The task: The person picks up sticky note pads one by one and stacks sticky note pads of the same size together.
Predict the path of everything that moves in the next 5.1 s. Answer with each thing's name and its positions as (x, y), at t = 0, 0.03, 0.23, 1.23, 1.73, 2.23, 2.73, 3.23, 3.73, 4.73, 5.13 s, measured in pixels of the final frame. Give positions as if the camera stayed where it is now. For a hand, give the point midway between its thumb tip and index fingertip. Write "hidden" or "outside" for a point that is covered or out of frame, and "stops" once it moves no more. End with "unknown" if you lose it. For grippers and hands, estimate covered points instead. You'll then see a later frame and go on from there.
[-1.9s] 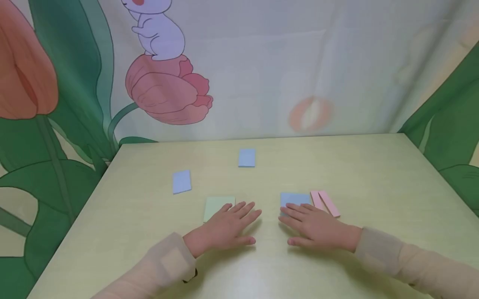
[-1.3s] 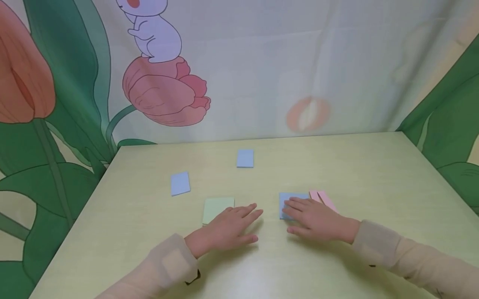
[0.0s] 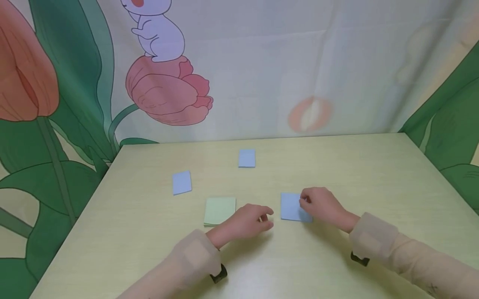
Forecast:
large blue sticky note pad: (296, 207) (296, 207) (296, 207) (296, 207) (295, 207) (294, 212) (293, 216) (288, 222) (286, 224) (283, 229) (282, 229)
left hand: (264, 211) (265, 210) (268, 206) (271, 199) (271, 198) (270, 200) (268, 202) (264, 204) (262, 207) (258, 211) (257, 212)
right hand: (289, 196) (289, 196) (291, 197) (294, 194) (294, 194) (292, 196) (291, 198) (289, 202) (287, 205) (284, 208) (282, 208)

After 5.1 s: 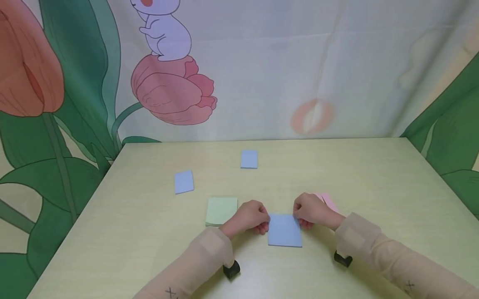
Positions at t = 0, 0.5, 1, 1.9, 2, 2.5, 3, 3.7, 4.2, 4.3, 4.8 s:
large green sticky note pad: (222, 211) (222, 211) (222, 211) (222, 211) (222, 211) (222, 211) (225, 213) (229, 219) (233, 223) stops
left hand: (259, 213) (255, 210) (237, 193) (216, 188) (216, 188) (215, 193) (217, 195) (221, 199) stops
right hand: (284, 209) (276, 203) (266, 203) (246, 204) (243, 205) (236, 206) (236, 207) (240, 211) (243, 216) stops

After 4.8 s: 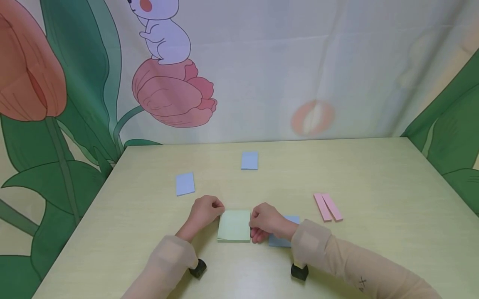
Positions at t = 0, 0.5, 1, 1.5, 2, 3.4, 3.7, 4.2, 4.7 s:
left hand: (220, 203) (220, 204) (223, 201) (230, 201) (238, 208) (239, 213) (238, 213) (239, 212) (245, 210)
right hand: (244, 218) (247, 217) (265, 208) (278, 206) (283, 208) stops

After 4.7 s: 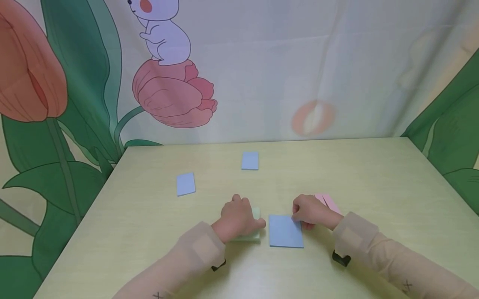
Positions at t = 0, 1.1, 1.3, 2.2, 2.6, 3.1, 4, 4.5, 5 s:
large green sticky note pad: (244, 224) (274, 225) (277, 227) (281, 228) (280, 227) (281, 227) (283, 228) stops
left hand: (245, 210) (274, 212) (276, 213) (279, 214) (280, 214) (255, 207) (254, 218) (255, 221) (255, 215)

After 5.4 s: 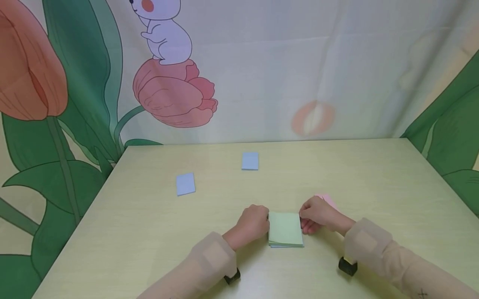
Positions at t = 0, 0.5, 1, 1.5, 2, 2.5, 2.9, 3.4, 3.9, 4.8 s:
left hand: (255, 215) (254, 225) (256, 227) (255, 228) (268, 228) (273, 231) (270, 231) (273, 232) (263, 232) (254, 220)
right hand: (287, 210) (291, 223) (290, 223) (292, 224) (284, 202) (272, 204) (271, 206) (270, 206) (276, 204) (285, 202)

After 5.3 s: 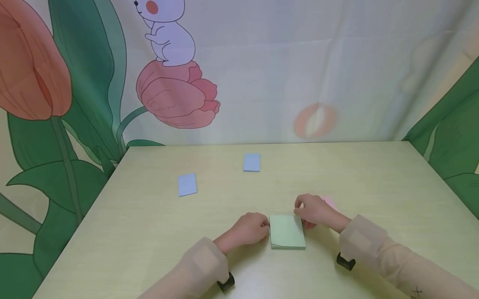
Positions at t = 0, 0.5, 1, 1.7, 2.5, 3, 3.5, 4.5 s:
left hand: (260, 221) (260, 221) (250, 213) (246, 201) (246, 188) (246, 182) (241, 174) (238, 172)
right hand: (284, 204) (283, 204) (284, 199) (277, 190) (268, 177) (265, 171) (261, 168) (255, 164)

